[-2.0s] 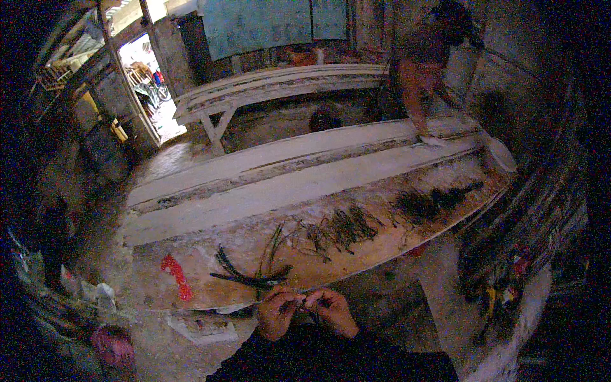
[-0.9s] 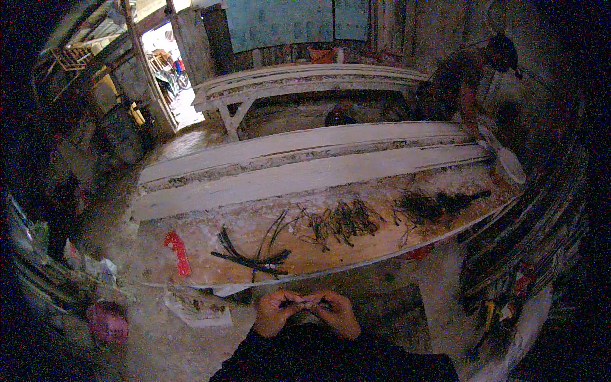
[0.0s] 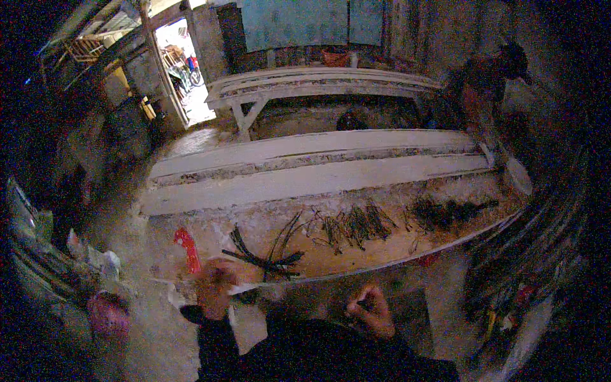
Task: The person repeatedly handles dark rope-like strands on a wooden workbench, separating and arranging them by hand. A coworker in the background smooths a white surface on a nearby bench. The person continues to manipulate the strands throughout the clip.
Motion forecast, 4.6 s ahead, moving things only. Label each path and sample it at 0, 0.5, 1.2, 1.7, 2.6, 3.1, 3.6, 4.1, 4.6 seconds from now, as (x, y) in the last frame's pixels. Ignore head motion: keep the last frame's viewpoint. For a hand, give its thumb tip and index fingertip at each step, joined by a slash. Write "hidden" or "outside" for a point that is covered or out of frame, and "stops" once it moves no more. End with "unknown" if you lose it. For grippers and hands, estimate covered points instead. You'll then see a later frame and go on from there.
dark fiber strand: (351, 308) (333, 304) (323, 295) (300, 286) (318, 289) (311, 289) (329, 291) (306, 296) (338, 312)
left hand: (235, 272)/(235, 265) (324, 303)/(324, 297) (329, 312)/(321, 284) (294, 283)/(291, 277) (306, 287)/(299, 285) (297, 283)/(297, 278) (320, 315)/(320, 309) (299, 287)/(296, 282) (333, 334)/(332, 327)
right hand: (349, 307)/(360, 299) (338, 309)/(347, 299) (328, 296)/(333, 289) (321, 292)/(316, 290) (342, 306)/(333, 298) (321, 308)/(318, 303) (335, 274)/(337, 264) (327, 326)/(318, 319) (339, 300)/(337, 293)

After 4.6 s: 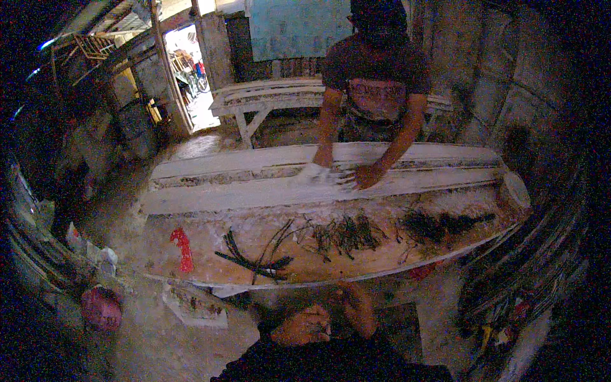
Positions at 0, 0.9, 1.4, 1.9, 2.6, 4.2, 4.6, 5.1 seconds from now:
dark fiber strand: (334, 313) (325, 298) (312, 304) (320, 306) (318, 276) (332, 279) (339, 253) hidden
left hand: (328, 336)/(327, 329) (313, 313)/(312, 307) (298, 300)/(288, 302) (310, 305)/(307, 302) (308, 295)/(307, 295) (286, 292)/(284, 288) (289, 279)/(285, 271) (282, 258)/(287, 249)
right hand: (336, 302)/(334, 294) (325, 293)/(328, 286) (330, 312)/(329, 308) (327, 315)/(327, 310) (329, 270)/(329, 264) (356, 285)/(355, 281) (345, 268)/(346, 261) (323, 279)/(325, 268)

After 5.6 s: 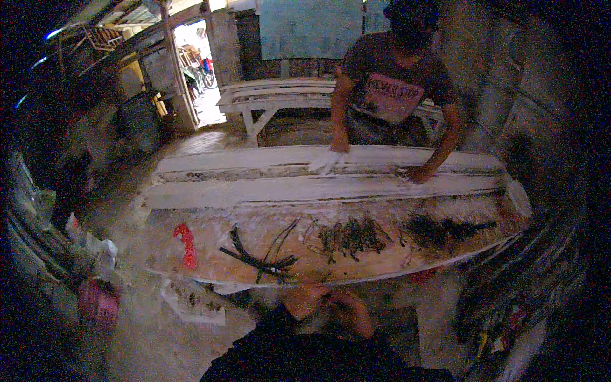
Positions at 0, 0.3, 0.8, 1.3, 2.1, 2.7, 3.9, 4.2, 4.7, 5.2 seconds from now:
dark fiber strand: (311, 289) (328, 308) (330, 297) (324, 276) (320, 274) (322, 287) (282, 279) (281, 287) (306, 289) (313, 293)
left hand: (324, 299)/(329, 290) (322, 309)/(325, 301) (296, 301)/(296, 295) (278, 290)/(279, 285) (313, 303)/(315, 305) (321, 311)/(322, 310) (297, 295)/(296, 294) (304, 306)/(302, 307) (310, 314)/(302, 311) (298, 314)/(293, 297)
right hand: (329, 307)/(330, 293) (340, 319)/(336, 313) (370, 294)/(366, 290) (382, 270)/(378, 267) (324, 310)/(326, 308) (329, 316)/(330, 312) (312, 304)/(310, 302) (314, 312)/(312, 307) (318, 315)/(319, 316) (310, 323)/(301, 314)

